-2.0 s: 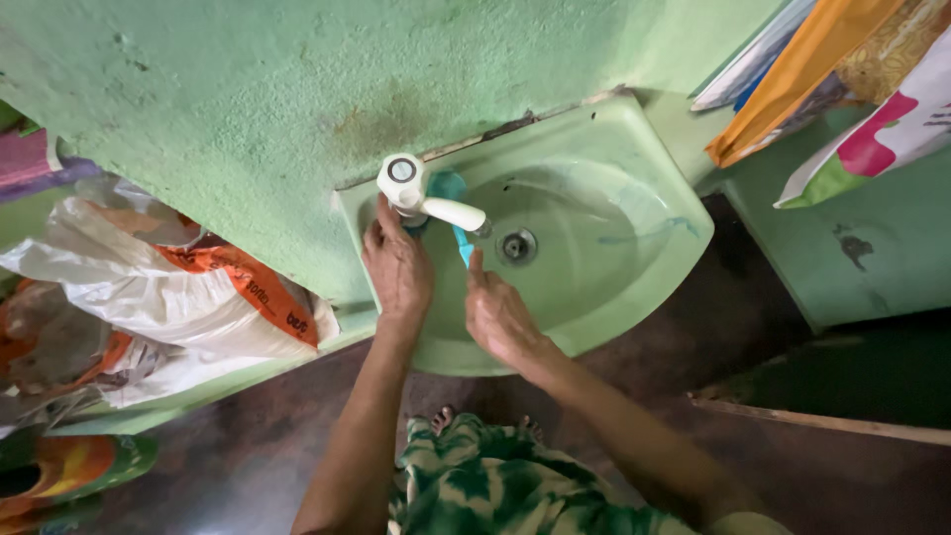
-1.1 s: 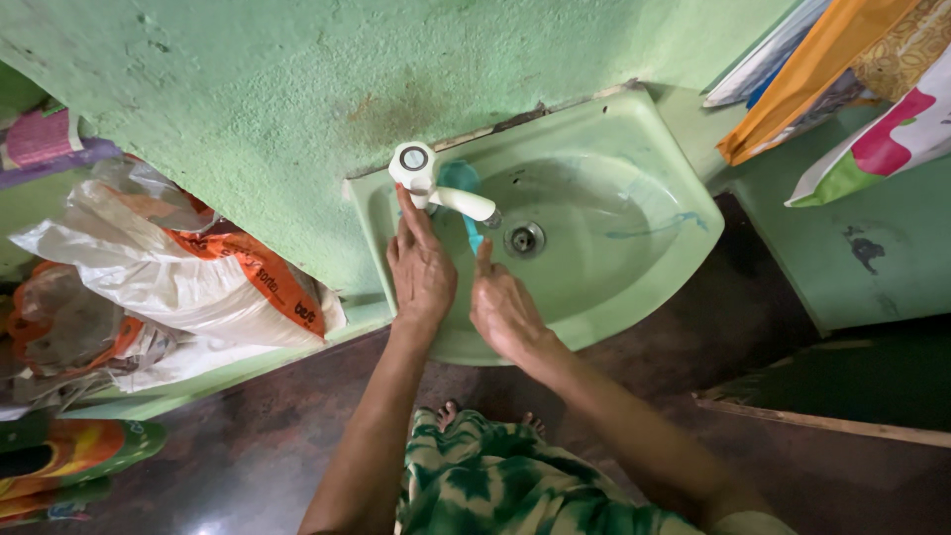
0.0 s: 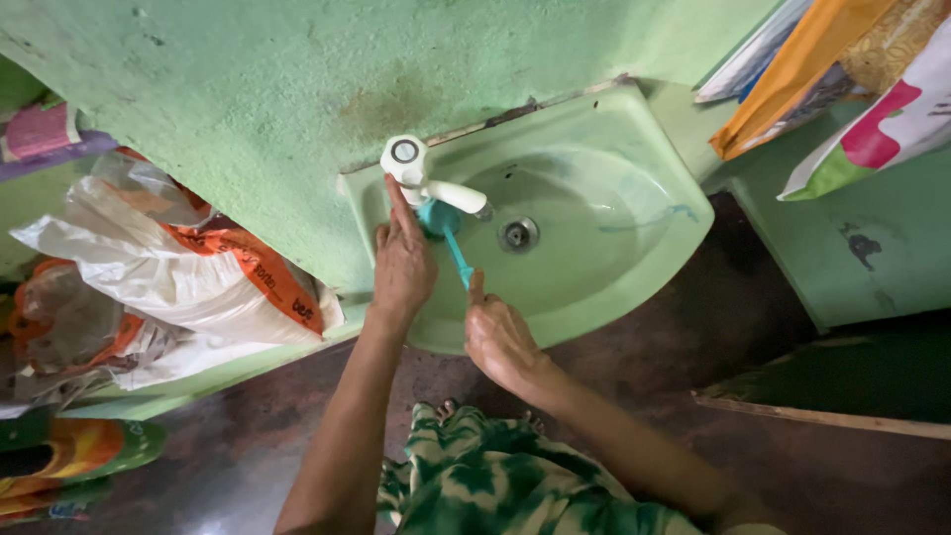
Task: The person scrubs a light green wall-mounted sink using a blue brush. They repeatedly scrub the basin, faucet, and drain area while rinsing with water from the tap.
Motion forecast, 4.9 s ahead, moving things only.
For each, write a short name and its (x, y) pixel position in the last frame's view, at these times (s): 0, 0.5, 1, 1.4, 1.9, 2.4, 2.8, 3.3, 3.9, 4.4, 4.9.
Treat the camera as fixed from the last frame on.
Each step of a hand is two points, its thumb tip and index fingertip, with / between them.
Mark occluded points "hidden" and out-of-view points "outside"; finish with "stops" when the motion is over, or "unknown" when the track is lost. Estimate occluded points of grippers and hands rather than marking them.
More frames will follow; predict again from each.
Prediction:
blue scrub brush: (464, 270) (472, 246) (473, 239) (475, 231) (472, 234) (484, 199) (513, 203) (514, 167) (531, 163) (516, 175) (514, 182)
left hand: (413, 242)/(385, 181) (426, 244)/(424, 189) (439, 226)/(390, 164) (430, 229)/(407, 147) (390, 235)/(391, 153) (397, 221)/(407, 160) (389, 255)/(381, 178) (435, 249)/(402, 176) (446, 236)/(389, 178) (465, 245)/(430, 186) (459, 232)/(428, 186)
right hand: (480, 319)/(485, 266) (483, 294)/(491, 248) (484, 299)/(492, 244) (479, 278)/(492, 235) (478, 280)/(492, 236) (482, 248)/(503, 205) (530, 247)/(527, 199) (567, 187)/(528, 155) (569, 193)/(535, 152) (561, 210)/(531, 165) (552, 220)/(532, 174)

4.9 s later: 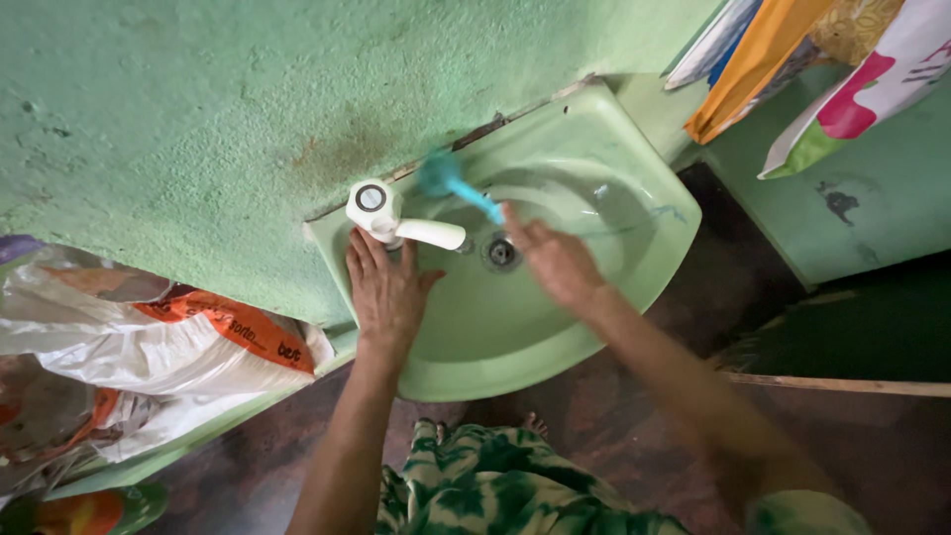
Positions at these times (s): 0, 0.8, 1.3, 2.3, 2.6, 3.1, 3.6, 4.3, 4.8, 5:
blue scrub brush: (492, 211) (492, 211) (494, 215) (556, 183) (626, 139) (628, 149) (648, 163) (616, 152) (573, 169) (617, 142)
right hand: (536, 245)/(509, 201) (532, 252)/(516, 205) (527, 260)/(517, 214) (590, 226)/(586, 178) (642, 186)/(651, 138) (653, 190)/(656, 145) (655, 204)/(661, 156) (624, 206)/(621, 160) (608, 196)/(611, 156) (631, 190)/(632, 147)

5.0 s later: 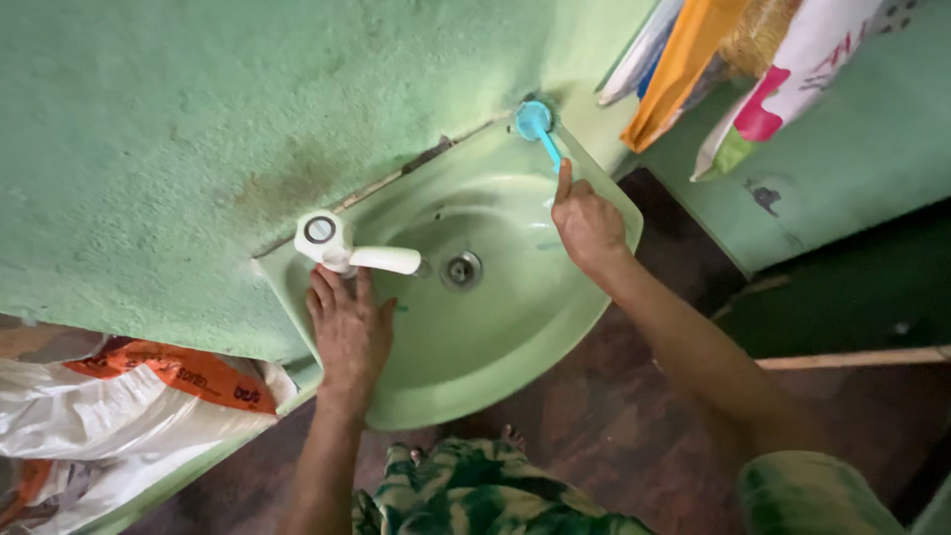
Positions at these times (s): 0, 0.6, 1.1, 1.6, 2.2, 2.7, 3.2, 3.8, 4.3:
blue scrub brush: (556, 158) (587, 170) (680, 262) (658, 228) (658, 250) (551, 399) (479, 419) (432, 382) (365, 319)
left hand: (393, 303)/(355, 261) (378, 301)/(357, 254) (379, 297)/(356, 258) (376, 298)/(358, 255) (374, 299)/(356, 258) (371, 298)/(355, 256) (374, 299)/(368, 274) (320, 269)/(332, 266) (298, 246)/(303, 236)
right hand: (575, 202)/(570, 161) (617, 209)/(601, 162) (712, 300)/(691, 259) (695, 266)/(676, 221) (683, 291)/(672, 242) (611, 455)/(582, 388) (536, 490)/(505, 422) (497, 424)/(453, 368) (400, 365)/(375, 319)

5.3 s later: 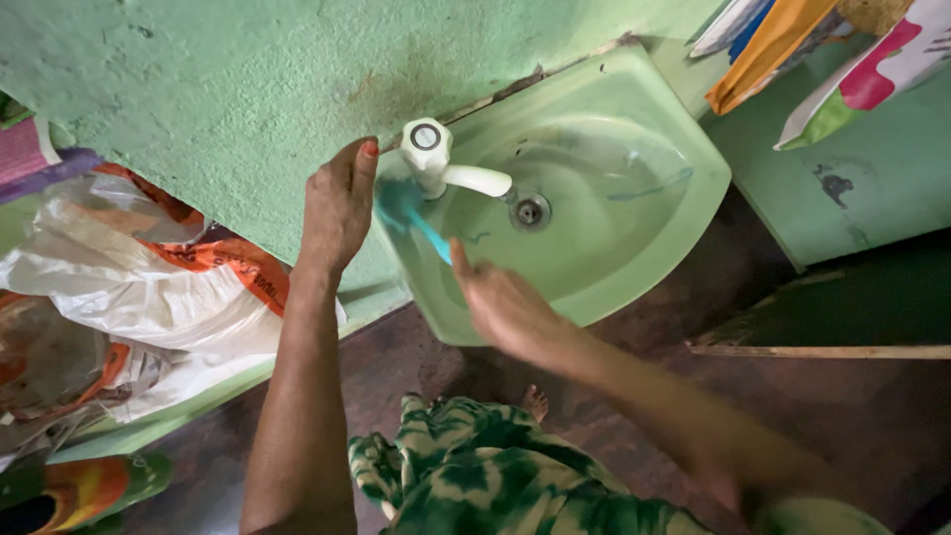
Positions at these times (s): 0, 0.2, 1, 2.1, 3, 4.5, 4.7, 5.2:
blue scrub brush: (443, 250) (431, 226) (419, 240) (488, 245) (492, 218) (480, 262) (494, 239) (476, 229)
left hand: (369, 148)/(370, 147) (369, 148)/(368, 145) (369, 156)/(367, 149) (396, 196)/(400, 159) (449, 181)/(434, 142) (523, 181)/(493, 181) (508, 201)/(501, 151) (501, 166)/(493, 171)
right hand: (479, 299)/(461, 235) (456, 260)/(437, 210) (458, 293)/(438, 233) (504, 283)/(510, 230) (502, 282)/(510, 230) (500, 306)/(503, 251) (501, 284)/(505, 234) (488, 289)/(495, 236)

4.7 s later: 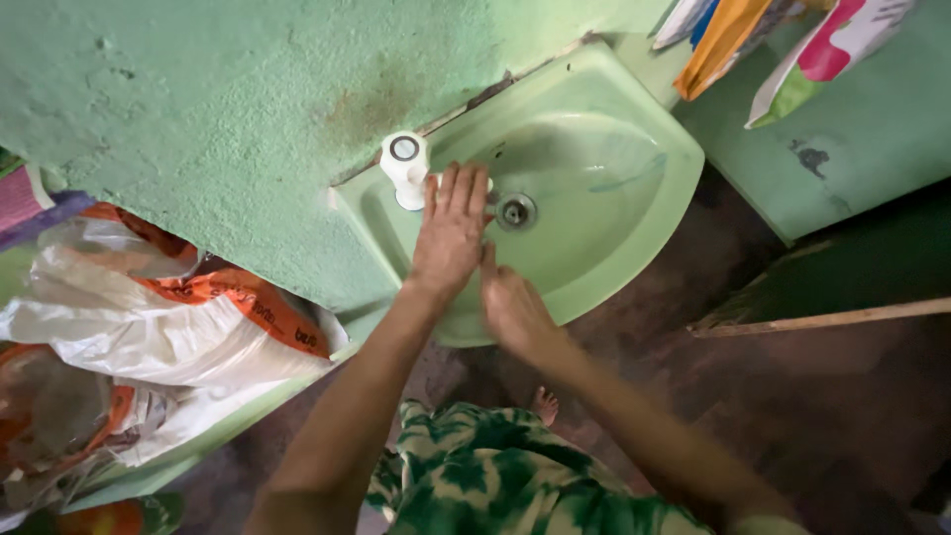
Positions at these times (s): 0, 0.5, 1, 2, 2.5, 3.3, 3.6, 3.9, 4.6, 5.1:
blue scrub brush: (483, 250) (465, 243) (469, 248) (477, 207) (466, 250) (467, 238) (471, 225) (468, 248) (476, 243) (470, 269)
left hand: (491, 212)/(478, 165) (482, 179)/(475, 185) (483, 200)/(480, 202) (487, 202)/(474, 179) (403, 196)/(372, 171) (371, 120)/(409, 143) (391, 195)/(379, 166) (344, 157)/(387, 140) (435, 190)/(400, 153) (428, 192)/(390, 153)
right hand: (495, 292)/(492, 244) (483, 298)/(483, 247) (492, 295)/(491, 242) (489, 275)/(490, 219) (485, 306)/(486, 251) (488, 300)/(490, 243) (485, 294)/(489, 239) (483, 294)/(487, 243) (492, 294)/(497, 247) (489, 316)/(491, 259)

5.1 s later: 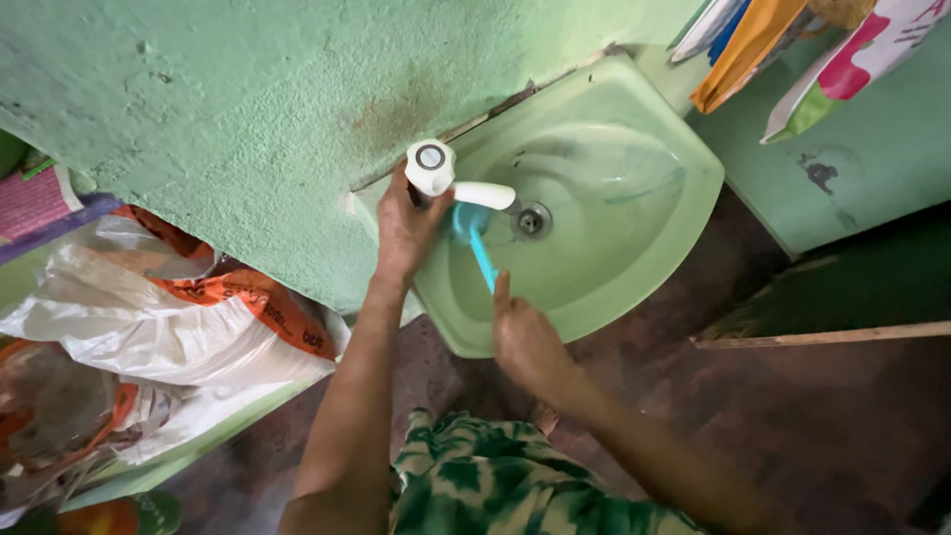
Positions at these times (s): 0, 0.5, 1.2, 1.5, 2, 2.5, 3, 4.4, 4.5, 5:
blue scrub brush: (489, 273) (487, 266) (496, 241) (507, 285) (536, 244) (527, 264) (536, 250) (553, 221) (600, 194) (623, 202)
left hand: (452, 195)/(416, 154) (463, 168)/(415, 148) (408, 188)/(406, 159) (444, 125)/(444, 133) (479, 137)/(463, 155) (466, 129)/(459, 152) stops
right hand: (506, 321)/(511, 265) (505, 317)/(508, 264) (507, 301)/(513, 250) (521, 319)/(514, 316) (546, 282)/(548, 272) (537, 280)/(539, 279) (540, 266)/(534, 271) (558, 242)/(553, 248) (593, 213)/(583, 220) (616, 225)/(610, 214)

